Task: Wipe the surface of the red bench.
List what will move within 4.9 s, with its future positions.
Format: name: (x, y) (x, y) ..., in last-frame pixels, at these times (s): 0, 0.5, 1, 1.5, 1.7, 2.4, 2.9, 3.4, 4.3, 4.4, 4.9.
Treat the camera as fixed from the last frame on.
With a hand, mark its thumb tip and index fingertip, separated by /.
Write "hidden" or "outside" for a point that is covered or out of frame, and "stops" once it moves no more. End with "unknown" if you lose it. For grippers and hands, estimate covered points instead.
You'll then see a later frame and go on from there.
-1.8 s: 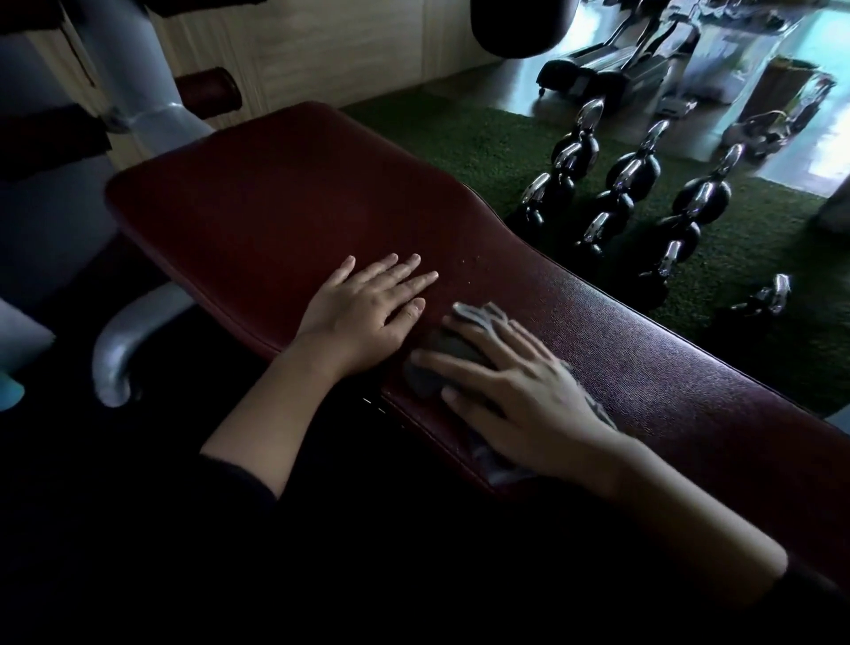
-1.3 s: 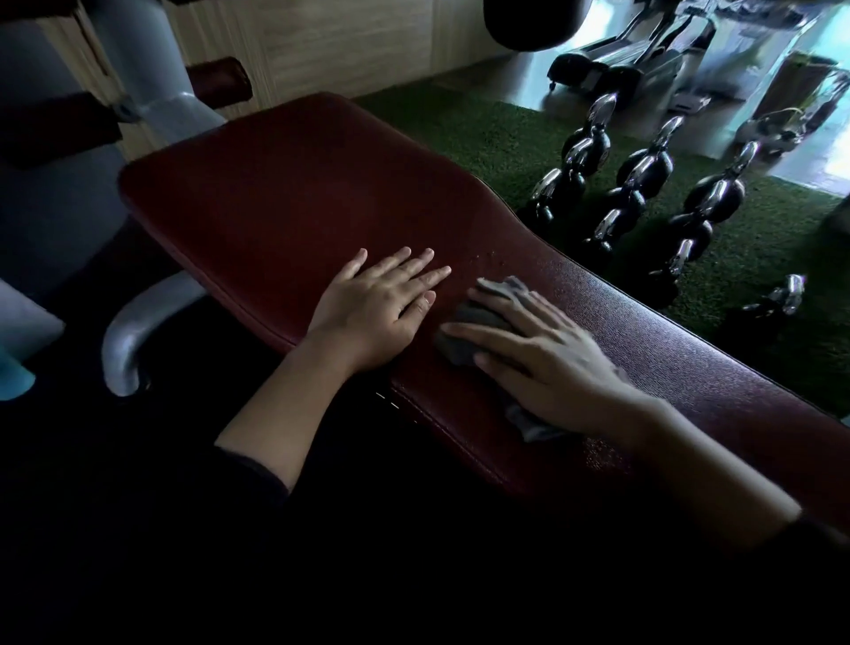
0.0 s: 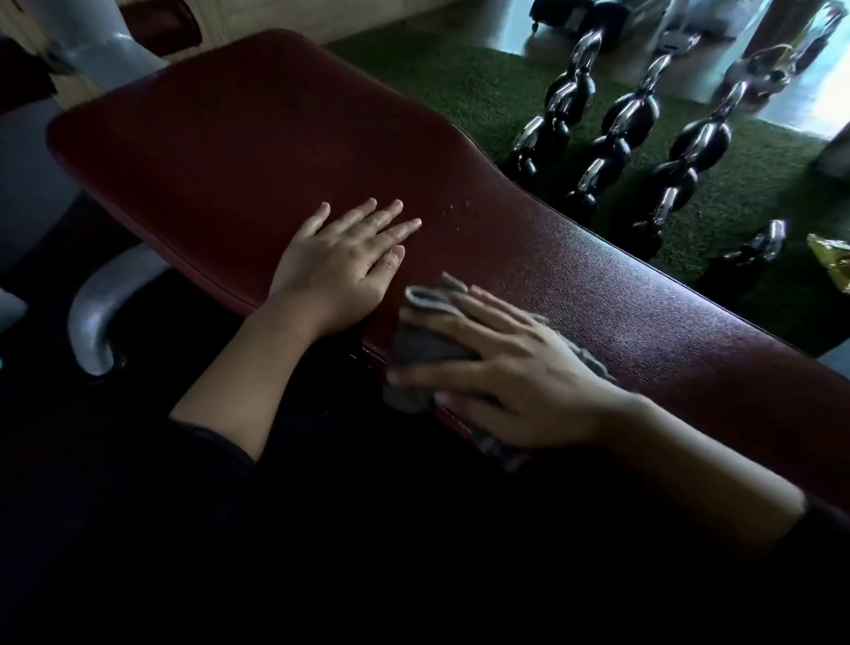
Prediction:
grey cleaning cloth: (458, 356) (440, 335) (496, 259) (444, 197) (436, 189) (454, 184) (475, 168) (440, 144) (478, 162) (473, 169) (345, 224)
left hand: (398, 246)/(415, 208) (394, 242)/(414, 208) (391, 233)/(384, 187) (377, 193)/(363, 150) (376, 190)/(362, 148) (377, 181)/(350, 133) (377, 180)/(351, 135) (376, 177)/(351, 135) (361, 180)/(344, 138) (334, 180)/(320, 135) (251, 201)/(261, 170)
right hand: (436, 378)/(399, 357) (415, 363)/(380, 339) (485, 266)/(456, 246) (415, 221)/(390, 178) (410, 202)/(380, 170) (432, 191)/(412, 154) (466, 157)/(451, 122) (433, 125)/(415, 99) (464, 158)/(480, 130) (468, 162)/(471, 134) (359, 223)/(305, 212)

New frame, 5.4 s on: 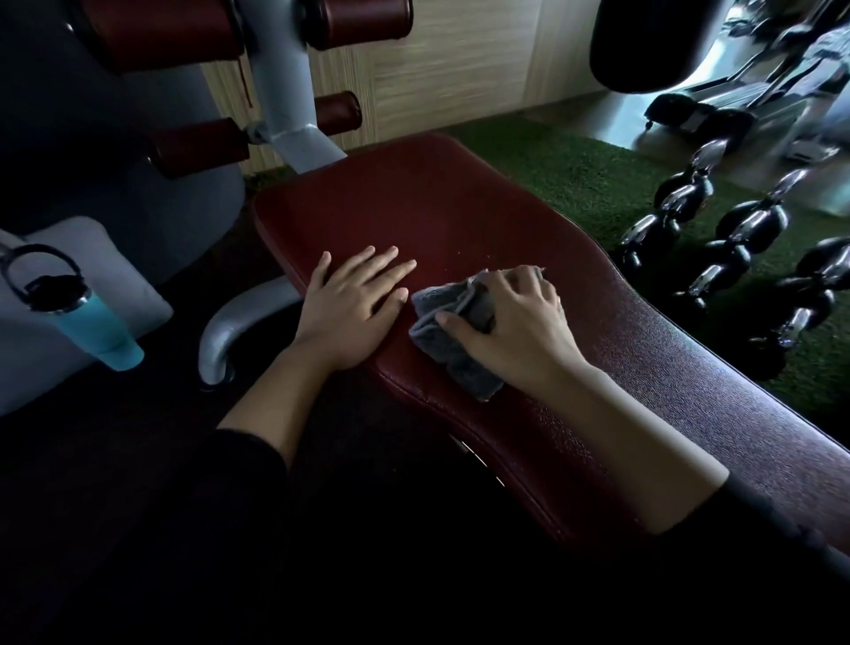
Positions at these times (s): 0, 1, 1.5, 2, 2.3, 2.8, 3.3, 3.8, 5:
grey cleaning cloth: (465, 330) (499, 358) (485, 406) (451, 414) (467, 343) (492, 338) (478, 238) (463, 197) (461, 202)
left hand: (403, 287)/(411, 256) (384, 278)/(405, 257) (375, 275)/(396, 252) (375, 273)/(396, 252) (375, 273)/(394, 252) (389, 268)/(397, 241) (432, 231)/(420, 202) (421, 216)/(412, 190) (424, 216)/(414, 190)
right hand: (445, 309)/(474, 283) (468, 368)/(456, 305) (465, 428)/(433, 375) (432, 439)/(399, 393) (439, 360)/(416, 307) (472, 345)/(449, 308) (446, 243)/(445, 217) (438, 197)/(439, 176) (440, 203)/(437, 181)

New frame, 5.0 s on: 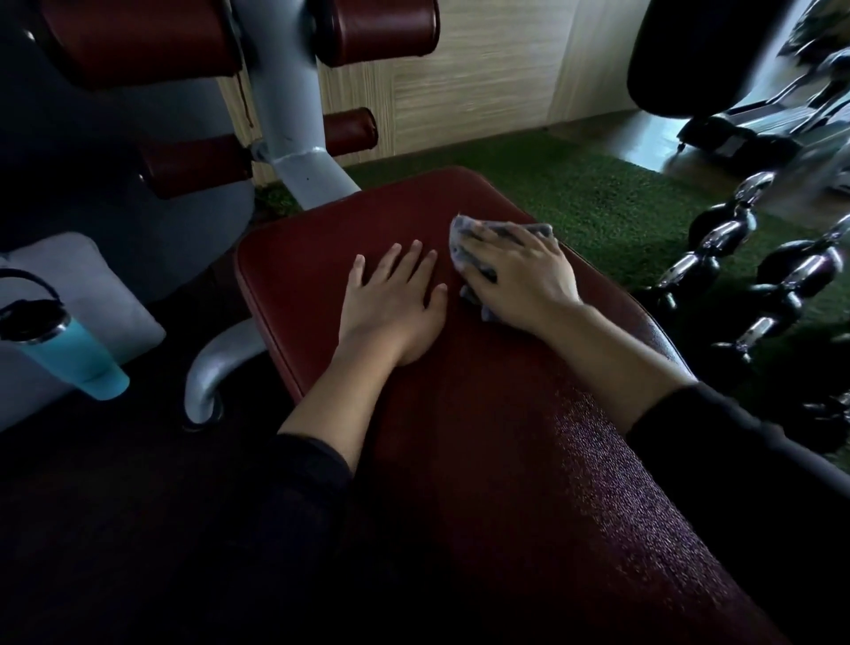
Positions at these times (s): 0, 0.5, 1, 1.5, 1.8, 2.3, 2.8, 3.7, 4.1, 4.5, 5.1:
grey cleaning cloth: (486, 259) (517, 294) (571, 272) (404, 328) (388, 314) (400, 401) (370, 458) (351, 359) (443, 301) (433, 230) (493, 203)
left hand: (441, 278)/(430, 242) (441, 278)/(432, 241) (442, 279)/(433, 242) (326, 291)/(331, 254) (308, 293)/(320, 259) (296, 291)/(317, 260) (300, 290)/(318, 260) (292, 290)/(316, 262) (351, 260)/(340, 224) (393, 223)/(382, 189) (393, 224)/(377, 186)
right hand: (461, 262)/(458, 232) (490, 307)/(484, 270) (555, 274)/(564, 239) (382, 346)/(373, 296) (352, 329)/(344, 281) (400, 441)/(365, 403) (387, 512)/(355, 491) (335, 400)/(307, 367) (448, 316)/(417, 288) (405, 238)/(393, 204) (484, 201)/(479, 187)

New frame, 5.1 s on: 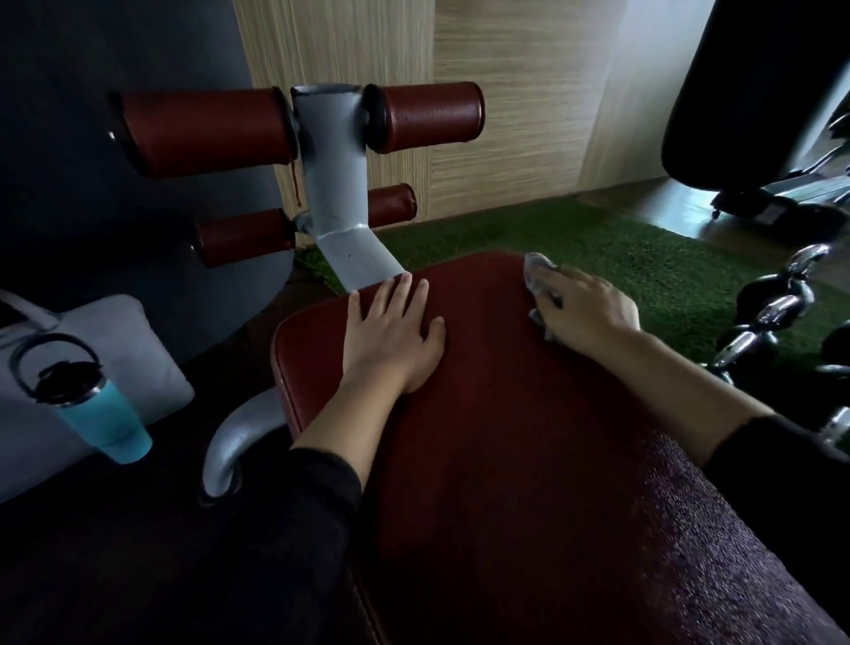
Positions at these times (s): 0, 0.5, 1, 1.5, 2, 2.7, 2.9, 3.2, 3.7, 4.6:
grey cleaning cloth: (545, 290) (522, 267) (472, 269) (495, 338) (430, 284) (371, 309) (399, 350) (408, 293) (410, 293) (297, 375)
left hand: (439, 312)/(423, 271) (439, 311)/(422, 271) (438, 312)/(423, 271) (434, 321)/(420, 281) (333, 338)/(298, 300) (320, 339)/(294, 302) (318, 338)/(292, 301) (316, 335)/(290, 301) (316, 334)/(288, 301) (359, 442)/(289, 386)
right hand: (535, 289)/(528, 273) (507, 253)/(501, 243) (454, 268)/(446, 248) (476, 351)/(465, 311) (396, 279)/(395, 262) (340, 308)/(329, 286) (393, 367)/(363, 330) (370, 290)/(360, 271) (381, 294)/(366, 268) (262, 400)/(243, 392)

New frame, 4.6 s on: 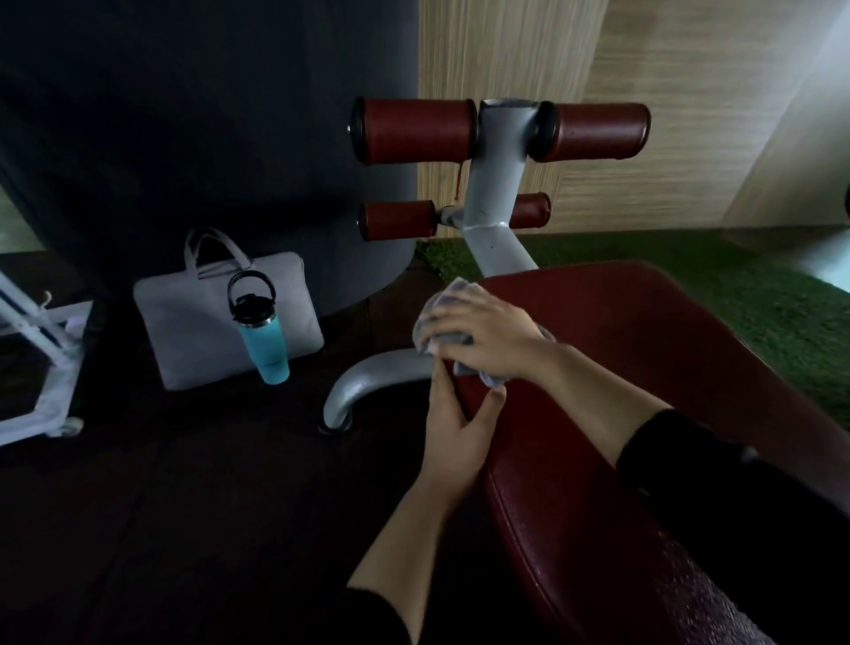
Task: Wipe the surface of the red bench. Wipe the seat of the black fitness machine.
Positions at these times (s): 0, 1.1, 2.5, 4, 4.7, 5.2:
grey cleaning cloth: (458, 326) (457, 320) (462, 264) hidden hidden hidden
left hand: (509, 382)/(455, 331) (519, 403)/(467, 345) (385, 240)/(380, 236) unknown
right hand: (431, 337)/(416, 330) (415, 311)/(402, 310) (436, 240)/(451, 231) unknown

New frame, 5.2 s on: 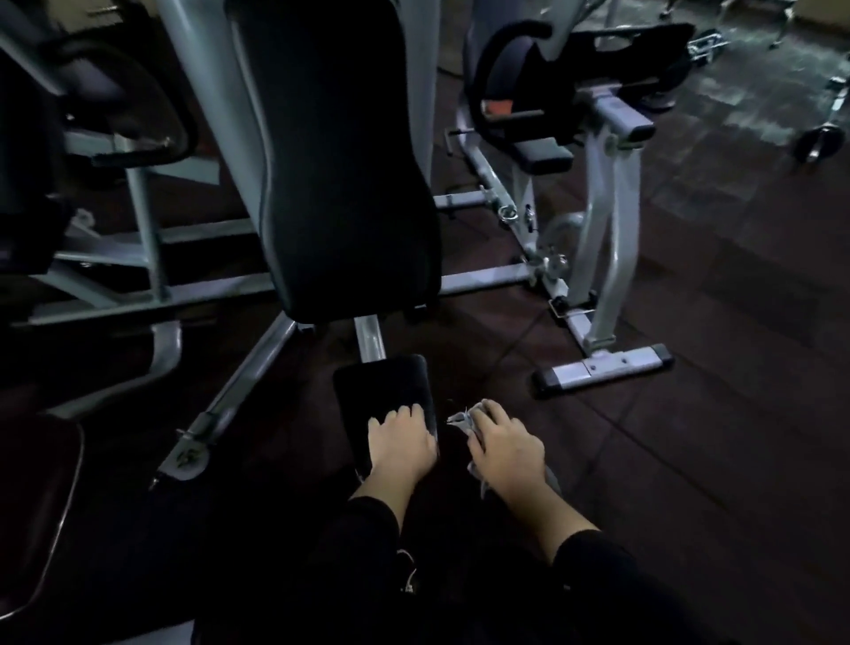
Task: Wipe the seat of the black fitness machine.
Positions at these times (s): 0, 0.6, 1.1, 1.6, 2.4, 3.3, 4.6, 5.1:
grey cleaning cloth: (478, 436) (460, 321) (429, 356) (404, 369) (404, 359) (412, 379) (352, 380) (365, 388)
left hand: (427, 428)/(417, 414) (430, 346)/(405, 341) (415, 367)/(392, 359) (399, 386)/(380, 373) (397, 388)/(376, 375) (399, 389)/(376, 376) (386, 409)/(351, 403) (386, 408)/(349, 403)
right hand: (469, 442)/(473, 420) (461, 333)/(448, 315) (423, 352)/(414, 350) (403, 374)/(392, 359) (399, 358)/(389, 353) (416, 386)/(401, 382) (346, 385)/(333, 383) (363, 398)/(346, 396)

